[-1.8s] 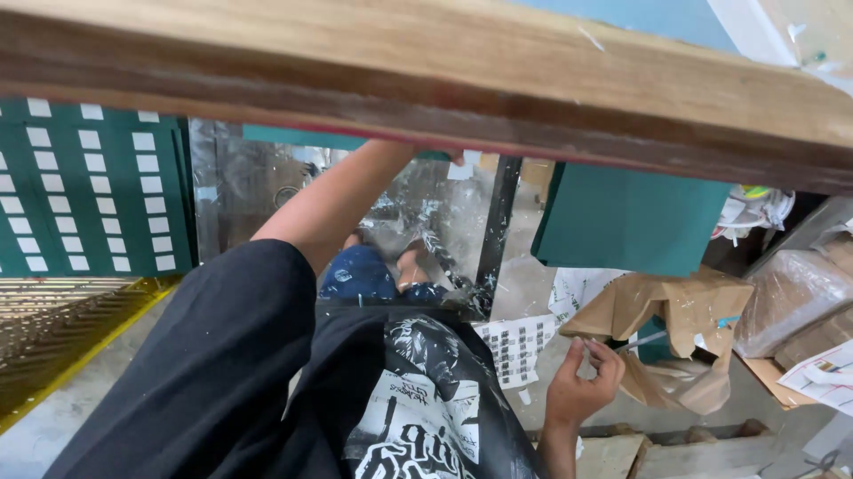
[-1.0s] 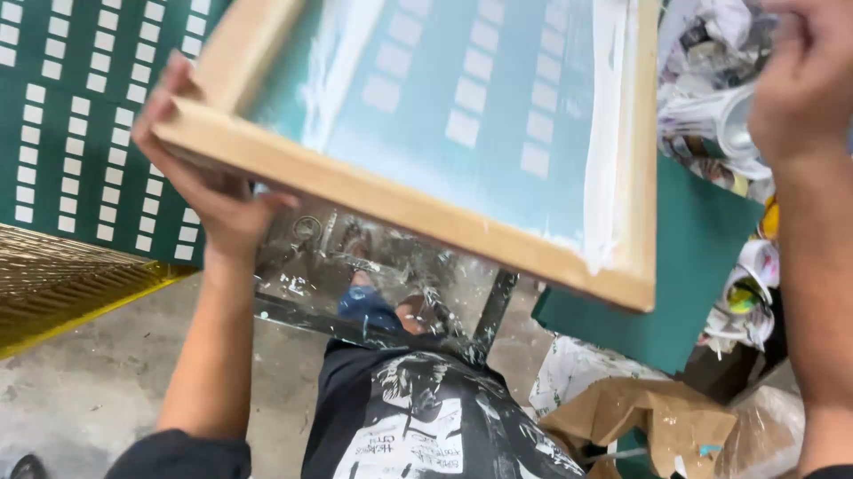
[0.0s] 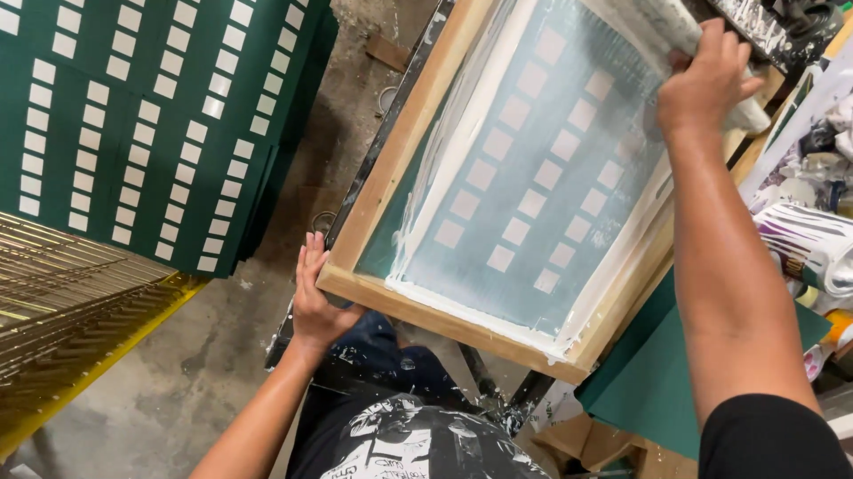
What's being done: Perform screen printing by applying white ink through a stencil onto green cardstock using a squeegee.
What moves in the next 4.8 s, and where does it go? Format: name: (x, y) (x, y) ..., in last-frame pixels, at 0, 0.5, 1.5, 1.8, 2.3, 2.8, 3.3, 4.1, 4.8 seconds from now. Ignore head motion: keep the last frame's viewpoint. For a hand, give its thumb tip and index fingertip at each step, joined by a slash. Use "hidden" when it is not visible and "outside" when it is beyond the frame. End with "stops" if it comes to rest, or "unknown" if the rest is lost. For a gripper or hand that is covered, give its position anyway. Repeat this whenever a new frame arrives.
wooden screen printing frame: (533, 160) (547, 181) (548, 178) (546, 161) (567, 220) (743, 424) (741, 409) (613, 227) (580, 260)
ink-covered squeegee: (673, 47) (521, 277) (633, 72) (649, 30) outside stops
green cardstock sheet: hidden hidden hidden hidden hidden (459, 240) (459, 240) (461, 188) (378, 173)
left hand: (371, 288)/(325, 251) (384, 284)/(326, 245) (376, 304)/(326, 272) (378, 302)/(327, 271) (401, 363)/(292, 305) (563, 396)/(542, 352) (562, 355)/(553, 343) (369, 159)/(332, 150) (350, 189)/(303, 170)
right hand: (686, 65)/(699, 35) (540, 298)/(538, 273) (623, 95)/(657, 63) (644, 50)/(678, 14) (759, 312)/(792, 300) outside outside/(841, 437) outside/(827, 390) outside

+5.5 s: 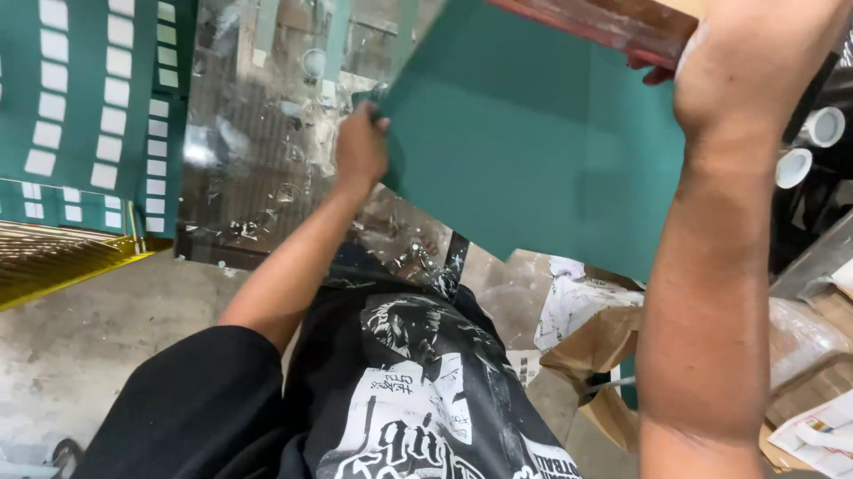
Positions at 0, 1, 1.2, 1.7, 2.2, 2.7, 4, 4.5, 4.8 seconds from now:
wooden screen printing frame: (613, 24) (424, 96) (424, 102) (395, 35) outside outside outside outside outside
ink-covered squeegee: outside outside outside outside outside outside (338, 64) (320, 72) outside
green cardstock sheet: (493, 126) hidden hidden (337, 127) hidden hidden hidden hidden hidden
left hand: (378, 119)/(376, 112) (442, 148)/(428, 130) (450, 147)/(439, 131) (445, 135)/(441, 106) (215, 127)/(116, 56) (234, 130)/(165, 83) (229, 129)/(156, 82) (234, 128)/(165, 88) (225, 128)/(164, 91)
right hand: outside/(717, 14) (769, 143)/(736, 121) (775, 142)/(744, 121) (711, 46)/(672, 80) (503, 127)/(521, 109) outside (360, 90)/(352, 69) (331, 107)/(343, 77) outside

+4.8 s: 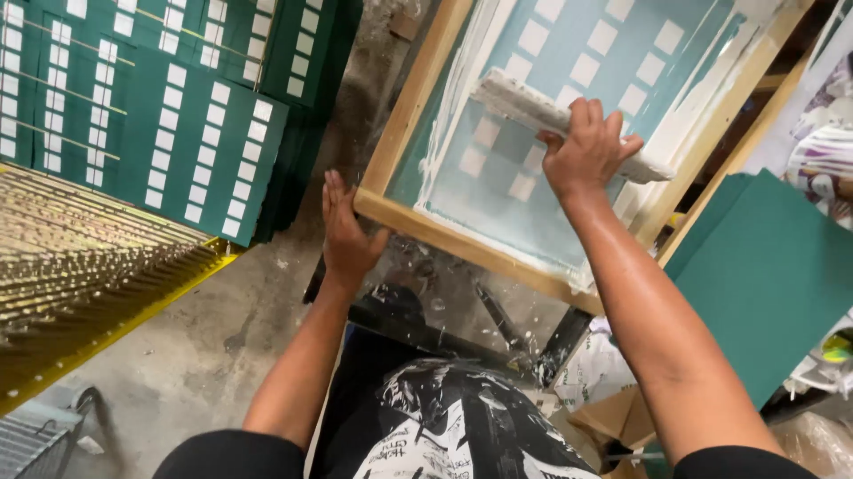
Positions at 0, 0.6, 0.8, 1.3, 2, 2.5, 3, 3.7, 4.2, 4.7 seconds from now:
wooden screen printing frame: (566, 106) (564, 96) (560, 99) (636, 124) (683, 276) (696, 264) (635, 229) (650, 280) (655, 259) (607, 113)
ink-covered squeegee: (570, 129) outside outside outside stops
green cardstock sheet: (760, 279) (760, 279) (760, 279) (760, 279) (653, 271) (603, 248) (454, 197) (437, 180) (453, 138) hidden
left hand: (390, 223)/(352, 186) (388, 234)/(352, 198) (389, 232)/(337, 187) (411, 257)/(307, 159) (616, 312)/(596, 295) (505, 253)/(510, 239) (519, 221)/(503, 170) (540, 266)/(561, 213) (553, 253)/(589, 173) (388, 241)/(330, 148)
right hand: (545, 137)/(571, 116) outside outside (775, 319)/(817, 291) outside outside outside outside outside (644, 322)/(707, 292)

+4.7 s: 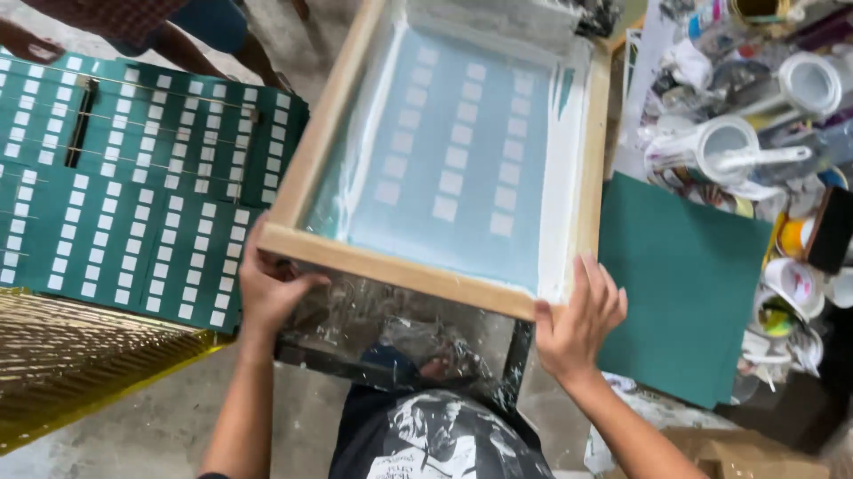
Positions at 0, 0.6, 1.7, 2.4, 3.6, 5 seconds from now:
wooden screen printing frame: (453, 146) (462, 136) (461, 148) (470, 160) (437, 133) hidden
ink-covered squeegee: (493, 20) (493, 12) (454, 218) (472, 162) (468, 14) hidden
green cardstock sheet: (680, 286) (680, 286) (680, 286) (680, 286) (680, 286) (609, 293)
left hand: (326, 278)/(270, 214) (350, 277)/(303, 236) (348, 261)/(308, 230) (351, 277)/(316, 251) (332, 281)/(262, 242) (520, 319)/(521, 310)
right hand: (537, 297)/(574, 260) (478, 26)/outside (457, 231)/(455, 215) (467, 182)/(480, 159) (612, 140)/(629, 113) unknown

